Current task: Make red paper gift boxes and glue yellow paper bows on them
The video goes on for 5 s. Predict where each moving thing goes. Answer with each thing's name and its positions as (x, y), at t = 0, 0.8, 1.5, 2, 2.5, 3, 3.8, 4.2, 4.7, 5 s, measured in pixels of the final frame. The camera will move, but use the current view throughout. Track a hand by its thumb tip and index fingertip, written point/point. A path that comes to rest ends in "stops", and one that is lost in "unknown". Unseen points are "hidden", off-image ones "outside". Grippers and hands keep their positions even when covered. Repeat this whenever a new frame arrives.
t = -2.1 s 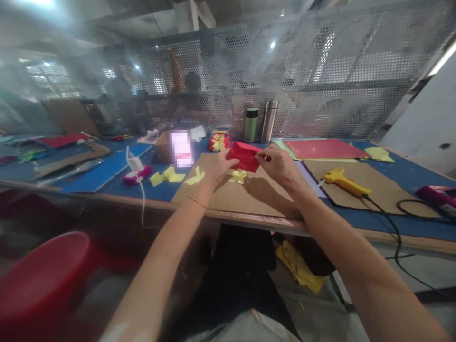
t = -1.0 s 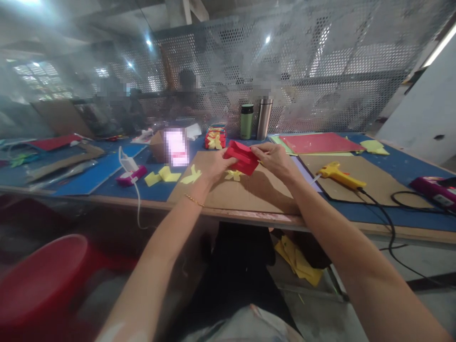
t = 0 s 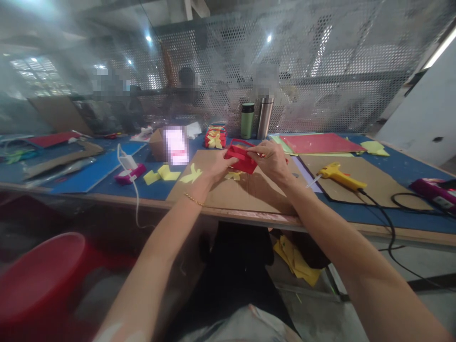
right hand: (249, 151)/(244, 151) (248, 154)/(237, 153) (246, 159)/(232, 154) (250, 160)/(236, 156) (248, 161)/(235, 159) (256, 156)/(244, 150) (250, 149)/(243, 148) (247, 153)/(239, 154) (246, 158)/(237, 155) (255, 146)/(248, 144)

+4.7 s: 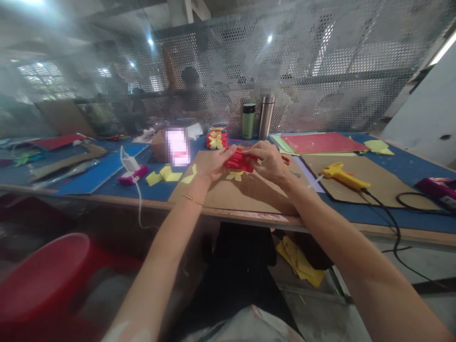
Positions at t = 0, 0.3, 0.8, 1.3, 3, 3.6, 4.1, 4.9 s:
right hand: (248, 158)/(239, 156) (257, 147)/(249, 144) (246, 151)/(250, 155) (247, 154)/(250, 155) (250, 154)/(248, 154) (251, 150)/(251, 153) (251, 151)/(247, 154) (262, 144)/(259, 148)

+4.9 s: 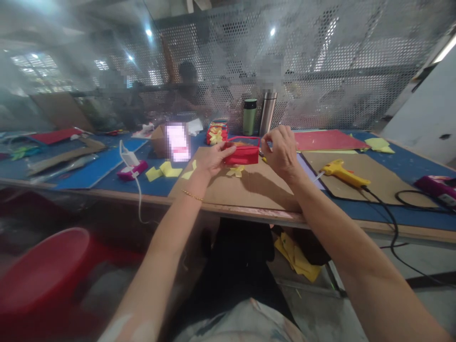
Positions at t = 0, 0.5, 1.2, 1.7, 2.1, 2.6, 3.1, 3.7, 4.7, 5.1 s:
red paper gift box: (242, 154) (237, 150) (230, 145) (228, 141) (228, 140) (229, 140) (229, 142) (228, 140) (230, 144) (230, 144)
left hand: (237, 147)/(235, 146) (232, 142)/(229, 143) (222, 138)/(222, 137) (217, 134)/(219, 132) (219, 132)/(218, 132) (222, 132)/(220, 131) (221, 134)/(220, 133) (220, 131)/(217, 129) (224, 135)/(222, 135) (223, 136)/(222, 135)
right hand: (263, 140)/(260, 144) (251, 149)/(252, 153) (269, 148)/(267, 151) (263, 155)/(264, 155) (251, 147)/(257, 156) (287, 149)/(287, 157) (250, 163)/(244, 165) (310, 147)/(305, 149) (284, 173)/(285, 169) (293, 177)/(298, 178)

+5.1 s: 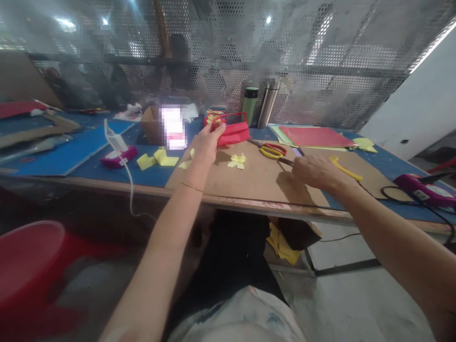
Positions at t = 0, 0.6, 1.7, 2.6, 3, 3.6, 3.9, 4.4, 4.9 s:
thin metal blade: (286, 161) (251, 150) (250, 154) (250, 155) (250, 154) (249, 156) stops
right hand: (292, 170)/(296, 171) (264, 150)/(257, 152) (262, 153)/(256, 156) (261, 153)/(255, 156) (261, 151)/(255, 155) (264, 156)/(258, 159) (264, 157)/(258, 158) (265, 156)/(258, 157) (264, 161)/(256, 160)

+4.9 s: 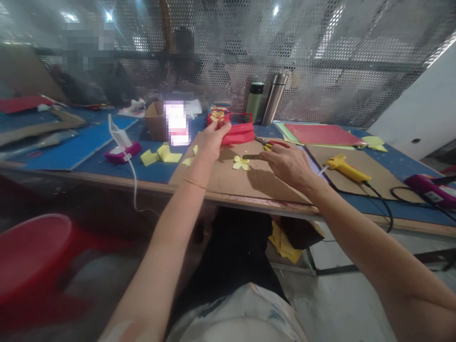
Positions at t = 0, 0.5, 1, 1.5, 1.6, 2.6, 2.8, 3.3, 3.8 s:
red paper gift box: (237, 134) (237, 138) (237, 138) (241, 144) (243, 145) stops
left hand: (231, 121)/(230, 122) (233, 127)/(231, 128) (233, 128)/(233, 127) (240, 134)/(239, 133) (243, 136)/(241, 134) (241, 139)/(240, 137) stops
right hand: (269, 158)/(261, 158) (268, 159)/(260, 161) (266, 161)/(259, 165) (264, 165)/(259, 167) (264, 165)/(257, 166) (262, 166)/(259, 166) (262, 166)/(259, 167) (264, 169)/(256, 168) (269, 165)/(260, 165)

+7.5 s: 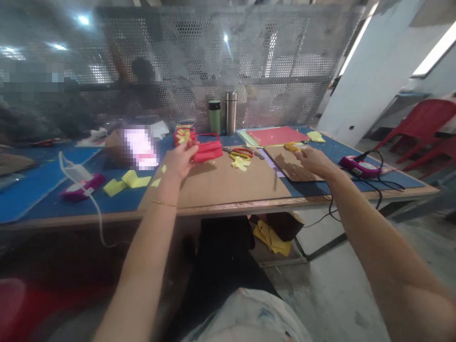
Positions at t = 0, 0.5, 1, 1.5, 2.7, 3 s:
yellow hot glue gun: (294, 148) (243, 151) (232, 157) stops
left hand: (199, 147)/(198, 143) (199, 148)/(197, 145) (204, 152)/(204, 148) stops
right hand: (287, 153)/(291, 161) (248, 155)/(244, 168) (234, 161)/(233, 173) stops

